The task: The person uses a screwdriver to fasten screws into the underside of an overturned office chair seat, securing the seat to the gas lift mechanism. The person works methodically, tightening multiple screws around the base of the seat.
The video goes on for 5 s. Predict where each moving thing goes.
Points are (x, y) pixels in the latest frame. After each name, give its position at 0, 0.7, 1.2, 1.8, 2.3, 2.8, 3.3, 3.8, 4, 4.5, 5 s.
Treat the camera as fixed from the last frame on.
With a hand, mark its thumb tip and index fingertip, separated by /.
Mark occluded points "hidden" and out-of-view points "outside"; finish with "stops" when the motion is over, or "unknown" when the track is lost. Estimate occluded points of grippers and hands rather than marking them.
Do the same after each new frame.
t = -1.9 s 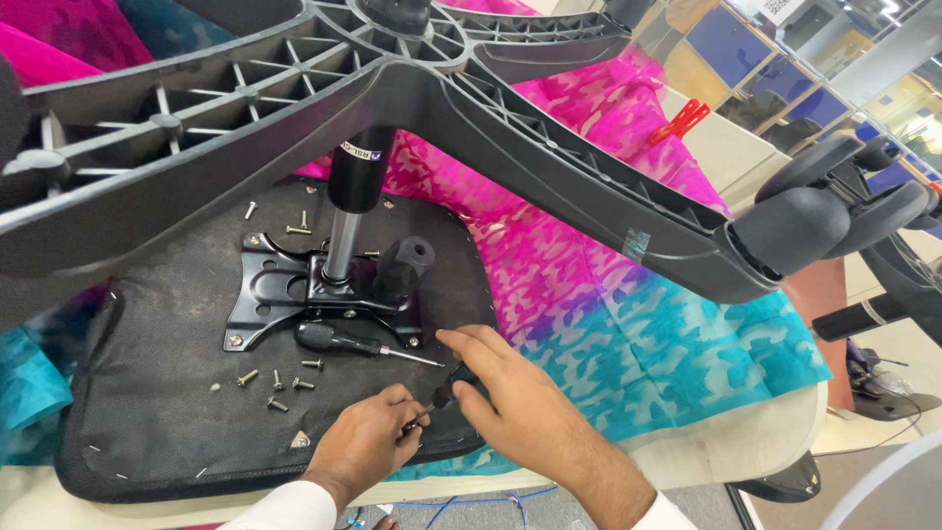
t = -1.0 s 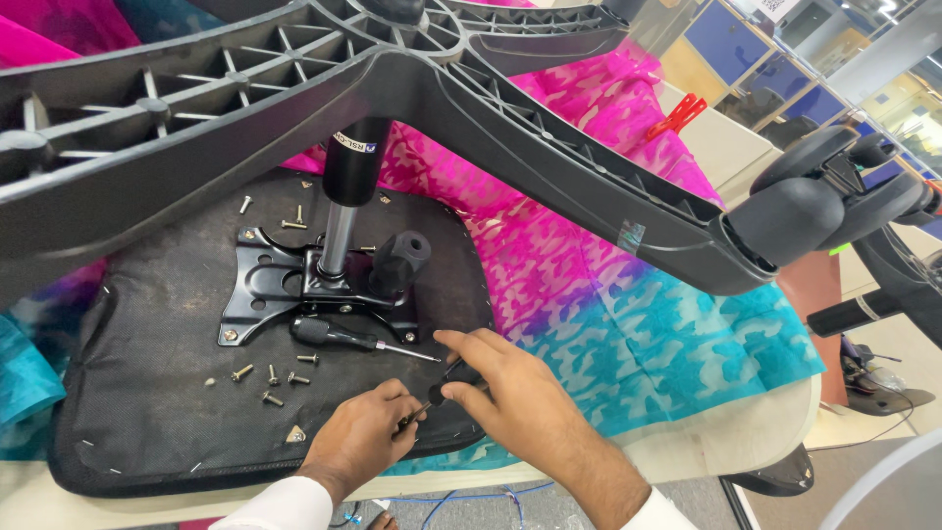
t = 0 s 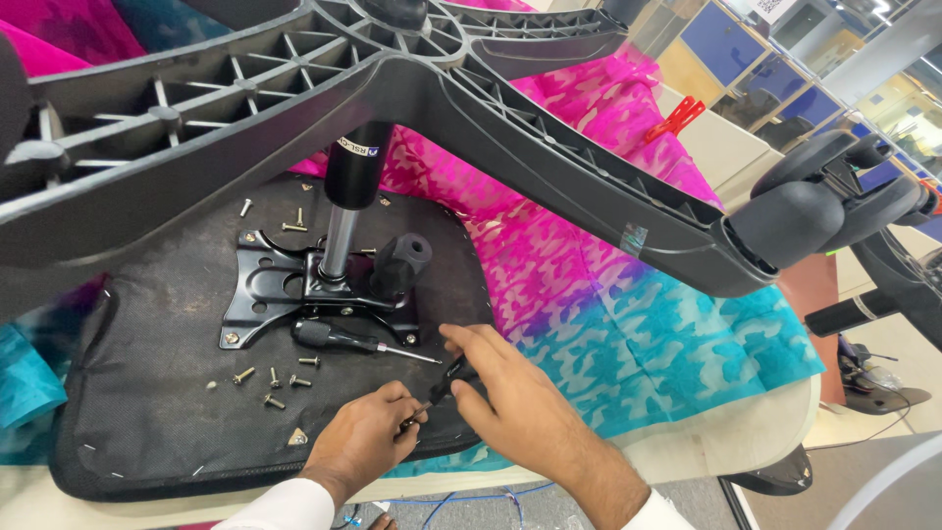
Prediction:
right hand: (452, 384)/(440, 324) (451, 386)/(448, 342) (450, 388)/(443, 336) (443, 398)/(432, 334) (442, 391)/(428, 328) (439, 401)/(438, 340) (443, 399)/(434, 343) (437, 396)/(436, 334) (447, 402)/(446, 347) (441, 394)/(435, 353) (448, 386)/(443, 333)

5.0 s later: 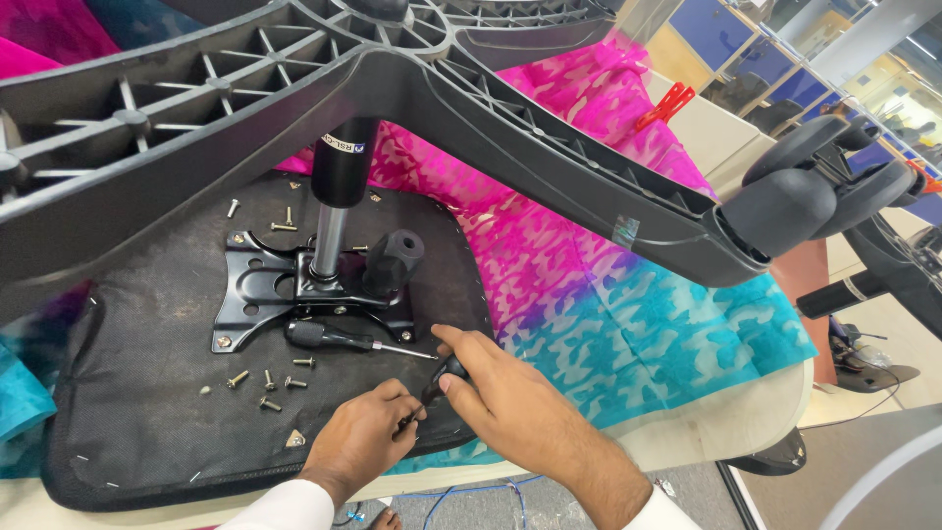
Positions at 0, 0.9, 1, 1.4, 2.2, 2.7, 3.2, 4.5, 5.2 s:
right hand: (444, 381)/(437, 327) (446, 390)/(450, 312) (445, 382)/(450, 307) (454, 384)/(451, 344) (449, 389)/(451, 345) (447, 392)/(440, 345) (448, 382)/(430, 347) (446, 395)/(435, 344) (449, 398)/(429, 359)

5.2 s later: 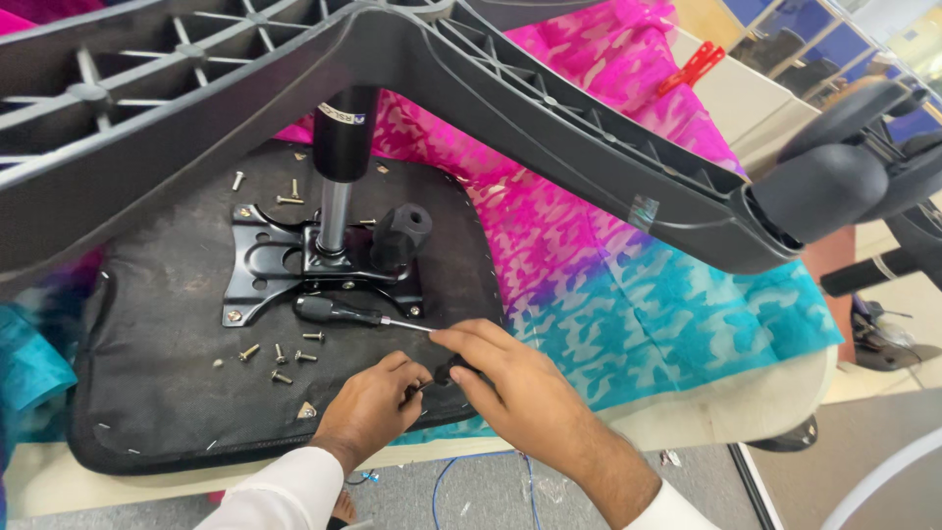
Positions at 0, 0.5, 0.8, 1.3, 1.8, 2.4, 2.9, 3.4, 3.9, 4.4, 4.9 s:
black-handled screwdriver: (445, 372) (442, 364) (433, 363) (431, 361) (435, 365) (443, 358) (439, 354) (438, 355) (441, 359) (439, 361) (438, 351)
right hand: (454, 374)/(435, 334) (455, 362)/(426, 309) (436, 364)/(418, 329) (430, 368)/(410, 319) (446, 370)/(418, 324) (460, 347)/(433, 301) (444, 366)/(434, 322) (438, 368)/(428, 311) (446, 354)/(429, 295) (451, 359)/(434, 311) (437, 360)/(429, 305)

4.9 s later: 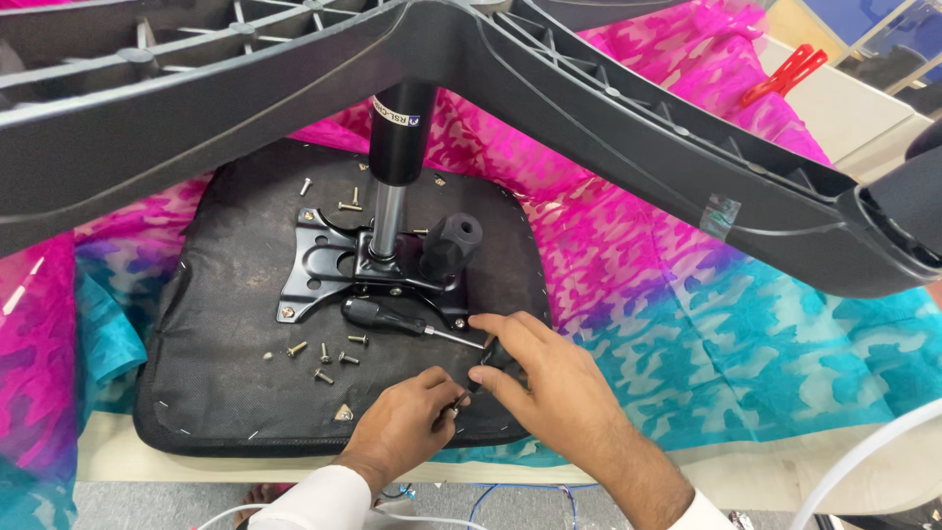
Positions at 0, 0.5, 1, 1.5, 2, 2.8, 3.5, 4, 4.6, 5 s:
right hand: (477, 377)/(472, 319) (483, 375)/(463, 319) (491, 364)/(486, 308) (485, 370)/(487, 301) (475, 369)/(482, 303) (455, 364)/(464, 305) (449, 368)/(453, 308) (464, 357)/(467, 307) (451, 356)/(450, 308) (462, 353)/(465, 304)

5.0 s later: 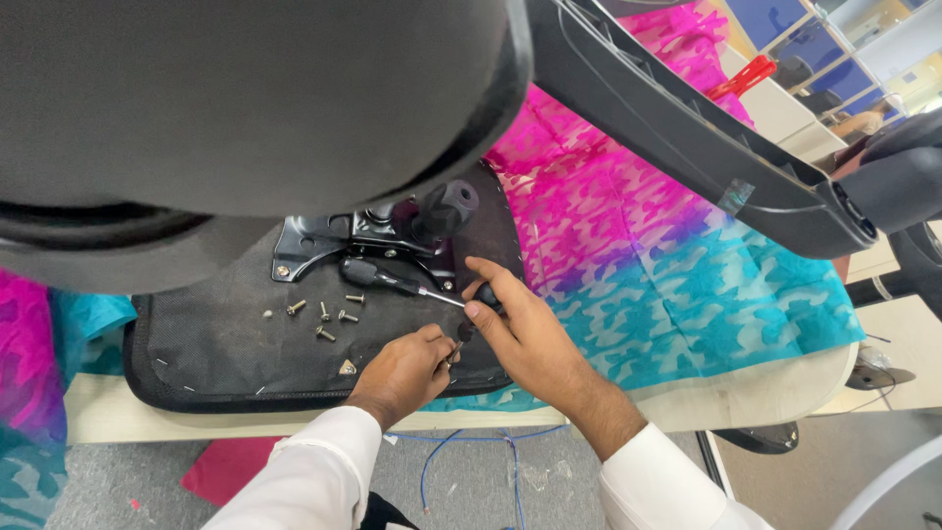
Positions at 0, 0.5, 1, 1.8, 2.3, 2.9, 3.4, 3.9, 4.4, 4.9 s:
right hand: (470, 305)/(470, 261) (484, 313)/(488, 279) (487, 324)/(509, 300) (486, 325)/(484, 278) (490, 317)/(494, 267) (490, 325)/(485, 276) (484, 315)/(491, 275) (498, 321)/(497, 278) (491, 308)/(504, 281) (494, 319)/(509, 285)

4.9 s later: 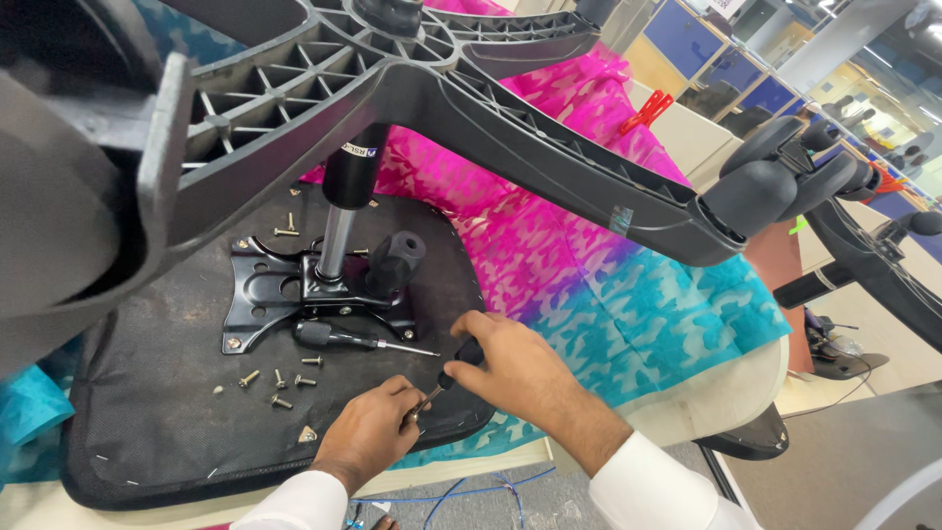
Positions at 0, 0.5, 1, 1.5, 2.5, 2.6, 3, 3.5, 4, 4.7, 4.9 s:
black-handled screwdriver: (449, 375) (447, 378) (448, 379) (447, 384) (449, 384) (452, 385) (445, 387) (448, 386) (452, 384) (463, 390) (494, 393)
left hand: (411, 424)/(419, 411) (413, 424)/(423, 407) (415, 420)/(426, 405) (415, 421)/(425, 409) (416, 420)/(426, 408) (414, 420)/(425, 407) (413, 421)/(427, 403) (414, 418)/(426, 405) (410, 418)/(425, 402) (378, 408)/(381, 376) (331, 385)/(339, 371)
right hand: (452, 369)/(462, 333) (446, 379)/(469, 348) (448, 380)/(474, 344) (463, 389)/(463, 365) (452, 374)/(474, 359) (465, 388)/(472, 361) (463, 399)/(452, 371) (456, 396)/(466, 368) (459, 388)/(477, 373) (477, 404)/(488, 372) (514, 408)/(525, 384)

